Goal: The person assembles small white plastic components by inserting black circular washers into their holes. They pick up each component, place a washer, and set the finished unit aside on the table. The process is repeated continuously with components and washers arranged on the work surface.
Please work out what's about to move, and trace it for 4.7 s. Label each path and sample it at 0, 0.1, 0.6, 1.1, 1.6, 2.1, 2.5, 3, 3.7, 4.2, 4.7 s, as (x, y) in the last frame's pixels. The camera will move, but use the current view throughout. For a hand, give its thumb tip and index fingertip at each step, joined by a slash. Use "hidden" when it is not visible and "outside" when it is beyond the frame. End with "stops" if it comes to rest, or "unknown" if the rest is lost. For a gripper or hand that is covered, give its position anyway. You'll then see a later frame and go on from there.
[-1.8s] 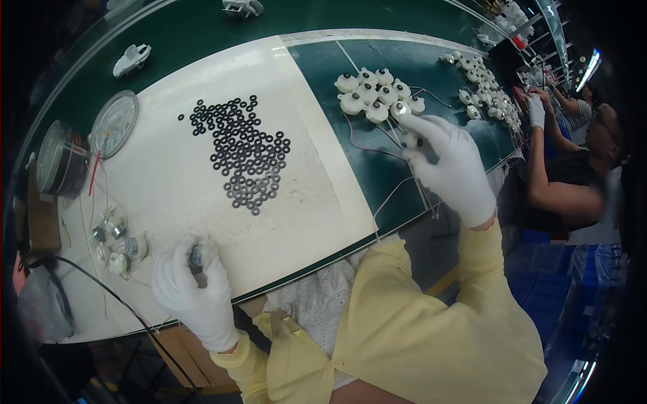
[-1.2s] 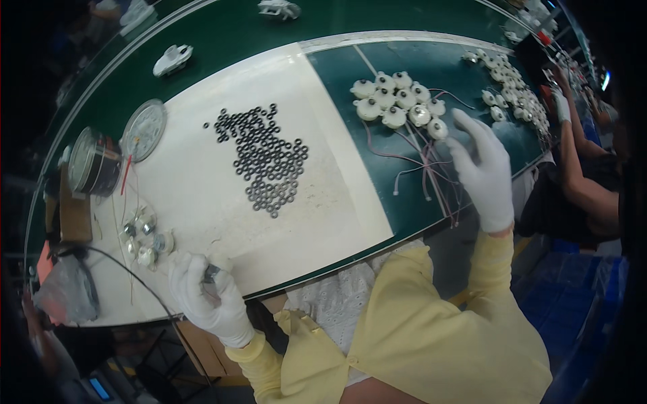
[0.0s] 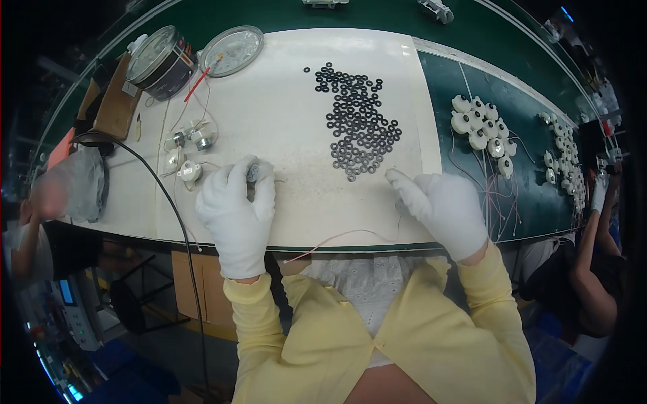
white round motor with wire: (406, 200) (406, 191) (418, 181) (409, 168) (389, 165) (434, 197) (455, 159) (466, 152) (468, 155) (468, 184) (485, 232)
white round motor with wire: (257, 173) (265, 175) (265, 178) (267, 178) (269, 177) (284, 171) hidden hidden hidden hidden hidden
left hand: (263, 172)/(253, 162) (269, 175)/(259, 166) (276, 177)/(263, 168) (277, 178)/(264, 168) (281, 177)/(266, 168) (295, 172)/(278, 174) (308, 157)/(287, 165) (312, 154)/(288, 172) (305, 156)/(288, 168) (310, 162)/(289, 167) (273, 168)/(269, 158)
right hand: (402, 195)/(397, 176) (415, 184)/(396, 167) (407, 185)/(421, 168) (411, 165)/(401, 154) (391, 174)/(386, 155) (441, 196)/(426, 173) (452, 152)/(447, 137) (475, 144)/(469, 122) (452, 164)/(460, 138) (453, 188)/(456, 159) (472, 248)/(480, 208)

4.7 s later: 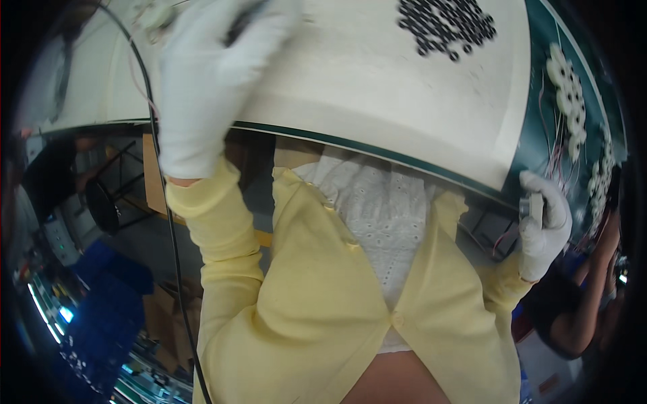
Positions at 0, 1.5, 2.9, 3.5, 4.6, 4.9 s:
white round motor with wire: (532, 208) (580, 172) (578, 159) stops
white round motor with wire: hidden (249, 42) (557, 174) (500, 117) (478, 87) (486, 93)
left hand: (277, 10)/(273, 2) (238, 46)/(242, 27) (391, 106)/(439, 52) outside outside outside
right hand: (513, 218)/(529, 174) (565, 166)/(581, 147) (578, 179)/(537, 96) (468, 111)/(492, 83) (466, 93)/(476, 73) (484, 103)/(477, 70)

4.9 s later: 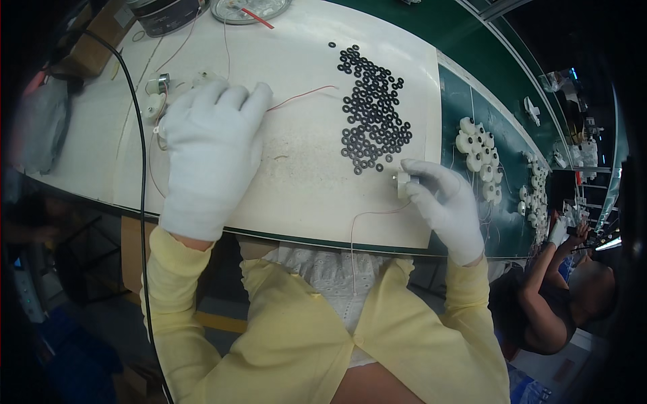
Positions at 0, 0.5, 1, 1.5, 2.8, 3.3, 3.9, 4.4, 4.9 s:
white round motor with wire: (406, 185) (403, 177) (392, 170) (381, 171) (474, 188) (481, 187) stops
white round motor with wire: hidden hidden hidden (262, 155) (244, 147) (282, 167) (434, 224) (405, 179) (403, 171)
white round motor with wire: (172, 125) (172, 125) (172, 125) (172, 125) (172, 125) (172, 125) (172, 125) (203, 137) (213, 147)
left hand: (248, 112)/(258, 89) (232, 131)/(246, 94) (258, 153)/(268, 117) (258, 150)/(259, 112) (238, 154)/(233, 110) (276, 180)/(280, 134) (261, 140)/(265, 115) (204, 130)/(196, 112) (224, 141)/(212, 126)
right hand: (408, 189)/(402, 166) (408, 179)/(401, 159) (393, 166)/(392, 156) (371, 172)/(388, 163) (457, 188)/(471, 173) (487, 196)/(498, 182) (454, 168)/(420, 221) (401, 184)/(400, 159) (402, 177)/(403, 151)

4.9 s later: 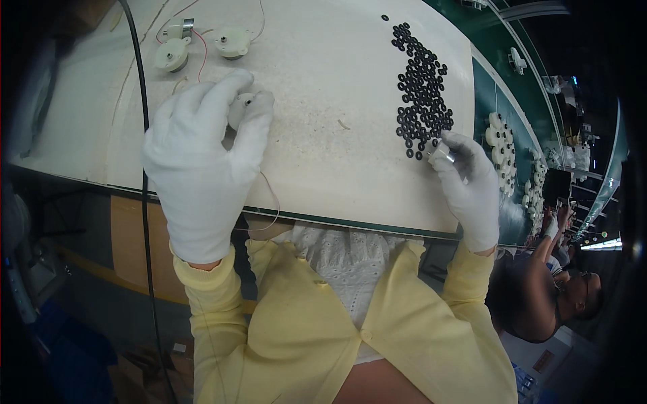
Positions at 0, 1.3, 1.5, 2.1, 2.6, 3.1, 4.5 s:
white round motor with wire: (441, 157) (429, 182) (423, 184) (433, 176) (427, 177) (425, 191) (427, 173)
white round motor with wire: (246, 109) (238, 111) (231, 109) (226, 109) (222, 110) (218, 116) (215, 108)
left hand: (258, 104)/(245, 84) (249, 105)/(241, 77) (245, 109)/(235, 79) (230, 108)/(227, 75) (233, 110)/(226, 78) (233, 107)/(221, 75) (218, 107)/(217, 77)
right hand: (437, 162)/(437, 135) (419, 185)/(432, 175) (420, 175)/(424, 171) (438, 160)/(431, 162) (421, 169)/(429, 170) (405, 182)/(420, 187) (415, 177)/(429, 154)

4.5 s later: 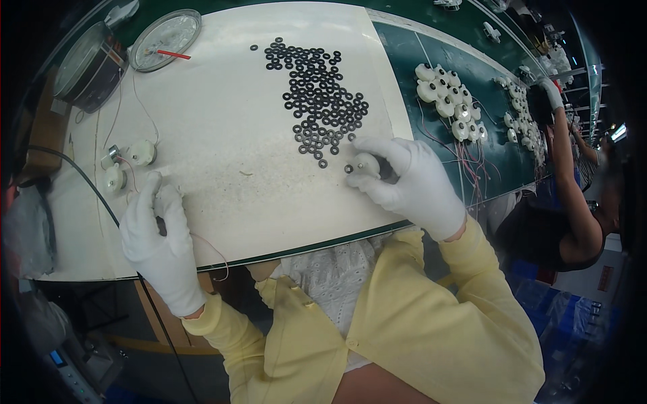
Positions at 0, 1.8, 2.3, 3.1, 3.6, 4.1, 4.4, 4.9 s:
white round motor with wire: (366, 167) (373, 177) (375, 167) (427, 141) (451, 130) hidden hidden hidden
white round motor with wire: (164, 201) (166, 205) (166, 204) (170, 204) (158, 217) (388, 227) (373, 171) (383, 158)
white round motor with wire: (142, 153) (142, 153) (142, 153) (142, 153) (142, 153) (142, 153) (142, 153) (211, 186)
black ring washer: (349, 169) (356, 177) (365, 167) hidden hidden hidden hidden hidden
left hand: (166, 198)/(155, 178) (175, 198)/(156, 179) (175, 197)/(157, 178) (182, 195)/(156, 173) (172, 203)/(143, 189) (340, 186)/(324, 134) (128, 142)/(117, 138) (214, 182)/(201, 177)
right hand: (355, 177)/(360, 148) (359, 190)/(368, 168) (369, 160)/(371, 151) (407, 151)/(418, 115) (439, 128)/(449, 109) (380, 165)/(331, 216) (357, 173)/(354, 170) (367, 154)/(381, 145)

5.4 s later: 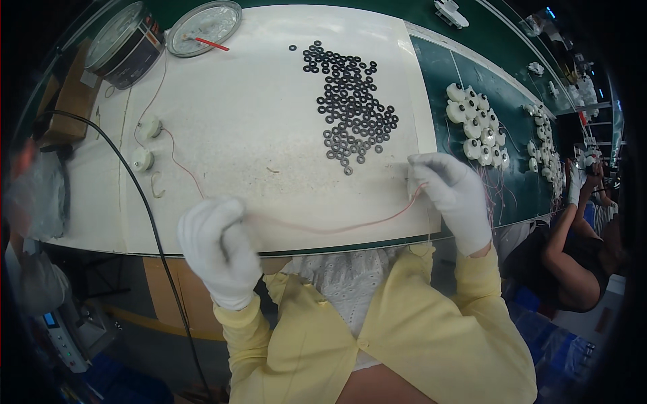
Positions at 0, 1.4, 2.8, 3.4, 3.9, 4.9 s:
white round motor with wire: (417, 180) (406, 180) (407, 167) (396, 164) (399, 177) (409, 170)
black ring washer: (378, 148) (378, 148) (378, 148) hidden hidden (395, 175)
left hand: (239, 225)/(229, 209) (257, 297)/(251, 275) (259, 299)/(250, 274) (257, 296)/(251, 274) (258, 293)/(251, 272) (248, 274)/(247, 263)
right hand: (414, 170)/(407, 161) (397, 169)/(398, 168) (410, 171)/(399, 149) (391, 162)/(396, 150) (389, 182)/(404, 166) (411, 177)/(403, 161)

